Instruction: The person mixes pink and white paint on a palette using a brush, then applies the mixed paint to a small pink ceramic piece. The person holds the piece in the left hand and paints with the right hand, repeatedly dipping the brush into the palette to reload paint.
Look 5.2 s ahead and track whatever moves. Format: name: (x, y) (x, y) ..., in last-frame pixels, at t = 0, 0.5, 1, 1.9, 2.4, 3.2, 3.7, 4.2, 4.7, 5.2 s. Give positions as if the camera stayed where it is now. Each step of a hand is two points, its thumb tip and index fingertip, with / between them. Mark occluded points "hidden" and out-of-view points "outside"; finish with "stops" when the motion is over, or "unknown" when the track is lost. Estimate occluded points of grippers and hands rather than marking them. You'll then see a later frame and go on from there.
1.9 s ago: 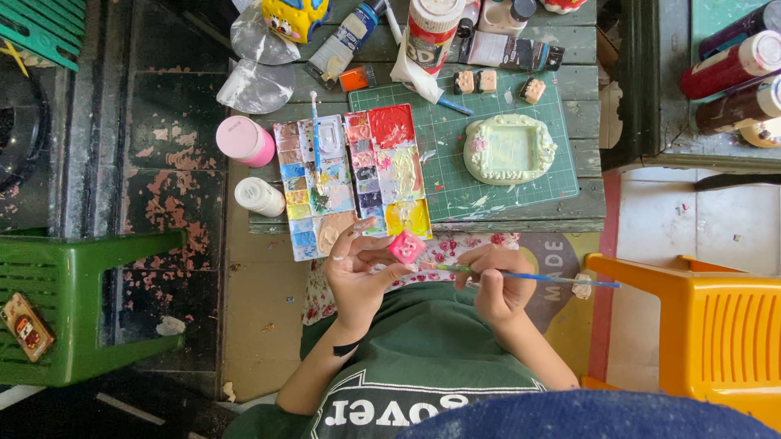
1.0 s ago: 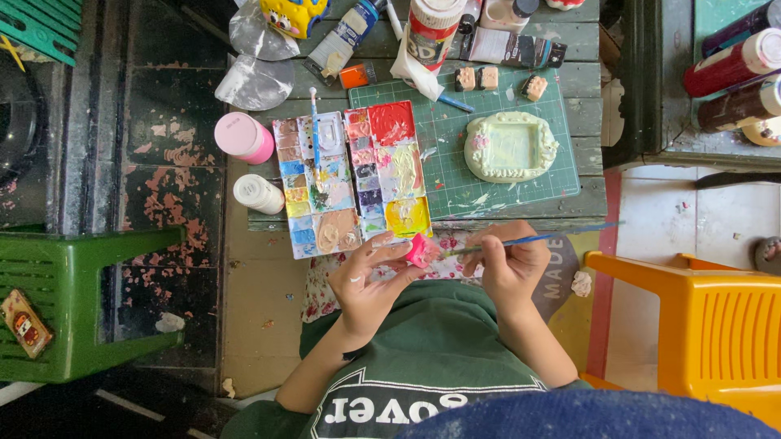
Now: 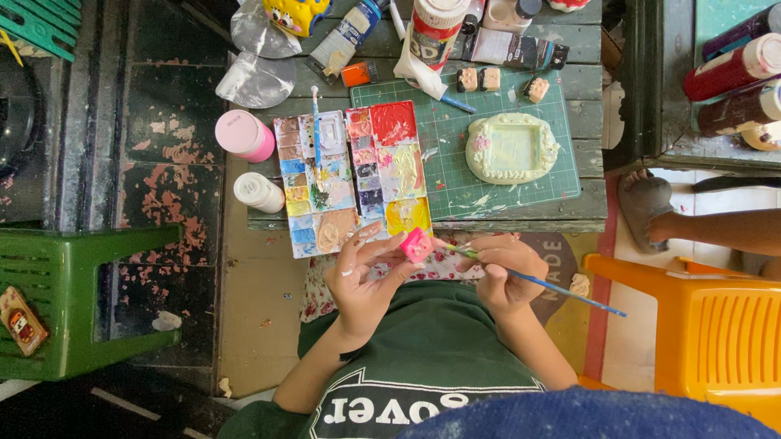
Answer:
long blue paintbrush: (527, 277) (526, 249) (527, 245) (532, 275) (529, 273) (528, 260) (525, 276) (545, 269) (522, 244) (507, 286)
right hand: (496, 266)/(488, 256) (500, 241)/(488, 246) (499, 236)/(491, 241) (496, 256)/(488, 254) (488, 255)/(488, 251) (493, 247)/(487, 248) (475, 256)/(474, 256) (513, 255)/(503, 249) (483, 236)/(481, 239) (465, 262)/(465, 257)

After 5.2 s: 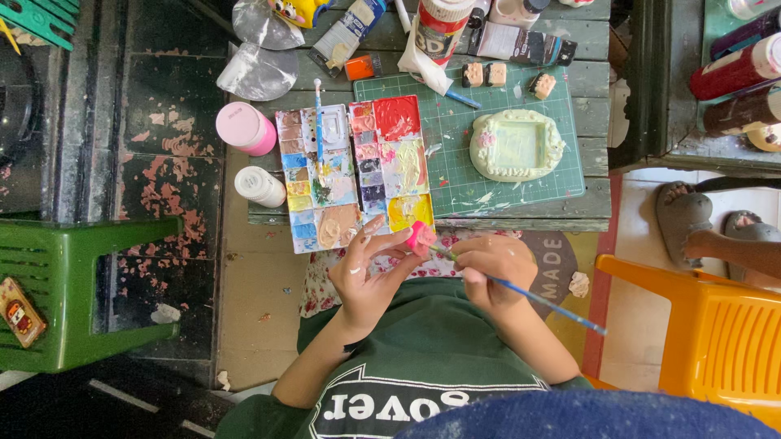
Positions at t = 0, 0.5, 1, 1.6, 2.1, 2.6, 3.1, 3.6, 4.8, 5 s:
small pink ceramic piece: (421, 238) (417, 237) (392, 234) (392, 240) (377, 252) (325, 181) (337, 162) stops
long blue paintbrush: (510, 285) (524, 273) (472, 233) (446, 246) (435, 245) (493, 187) (496, 192) (281, 62) (425, 18) (426, 106)
pink paint jar: (254, 133) (254, 133) (254, 133) (254, 133) (254, 133) (254, 133) (254, 133) (259, 134) (240, 149) (295, 162)
round pink jar lid: (239, 123) (239, 123) (239, 123) (239, 123) (239, 123) (239, 123) (239, 123) (246, 123) (353, 58) (374, 125)
left hand: (421, 254)/(384, 216) (418, 252)/(381, 216) (406, 251)/(361, 217) (398, 262)/(374, 235) (374, 267)/(358, 252) (331, 194)/(305, 173) (340, 178)/(313, 148) (265, 143)/(227, 98) (201, 144)/(274, 134) (307, 179)/(297, 131)
right hand: (467, 261)/(468, 255) (474, 250)/(472, 248) (451, 225)/(451, 220) (408, 254)/(430, 242) (408, 245)/(415, 236) (481, 174)/(461, 168) (480, 178)/(460, 173) (260, 122)/(271, 86) (366, 108)/(415, 42) (376, 152)/(415, 102)

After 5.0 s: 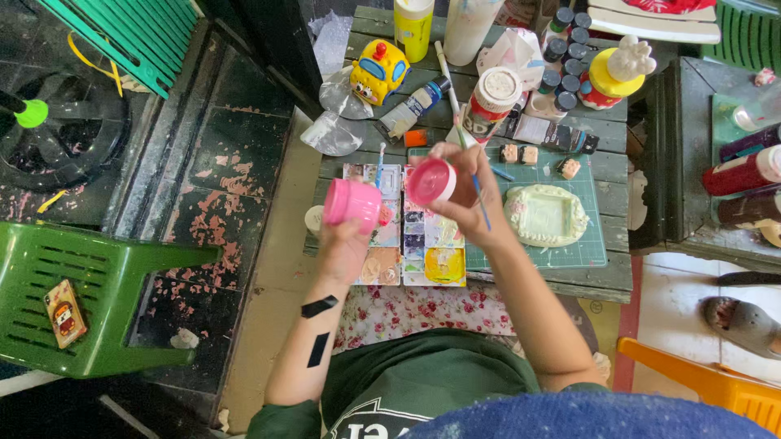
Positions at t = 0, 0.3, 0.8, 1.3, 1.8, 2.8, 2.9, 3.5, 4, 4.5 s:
long blue paintbrush: (472, 173) (474, 229) (451, 253) (525, 243) (479, 272) (480, 269) (479, 266) (481, 181) (459, 195) (491, 194)
pink paint jar: (353, 206) (394, 246) (378, 260) (338, 261) (356, 268) (356, 269) (356, 269) (319, 270) (330, 269) (336, 267)
round pink jar lid: (431, 183) (437, 219) (409, 252) (367, 250) (392, 259) (392, 260) (393, 260) (352, 256) (365, 258) (372, 257)
left hand: (358, 222)/(355, 182) (417, 260)/(406, 223) (399, 278)/(388, 233) (358, 275)/(346, 232) (388, 286)/(370, 245) (389, 287)/(367, 244) (391, 286)/(369, 244) (349, 284)/(324, 240) (362, 284)/(341, 242) (370, 282)/(351, 243)
right hand: (426, 206)/(463, 169) (443, 244)/(467, 224) (415, 278)/(442, 252) (501, 223)/(503, 226) (459, 268)/(459, 263) (467, 265)/(458, 266) (473, 261)/(460, 263) (461, 172)/(465, 174) (443, 195)/(446, 188) (472, 188)/(470, 190)

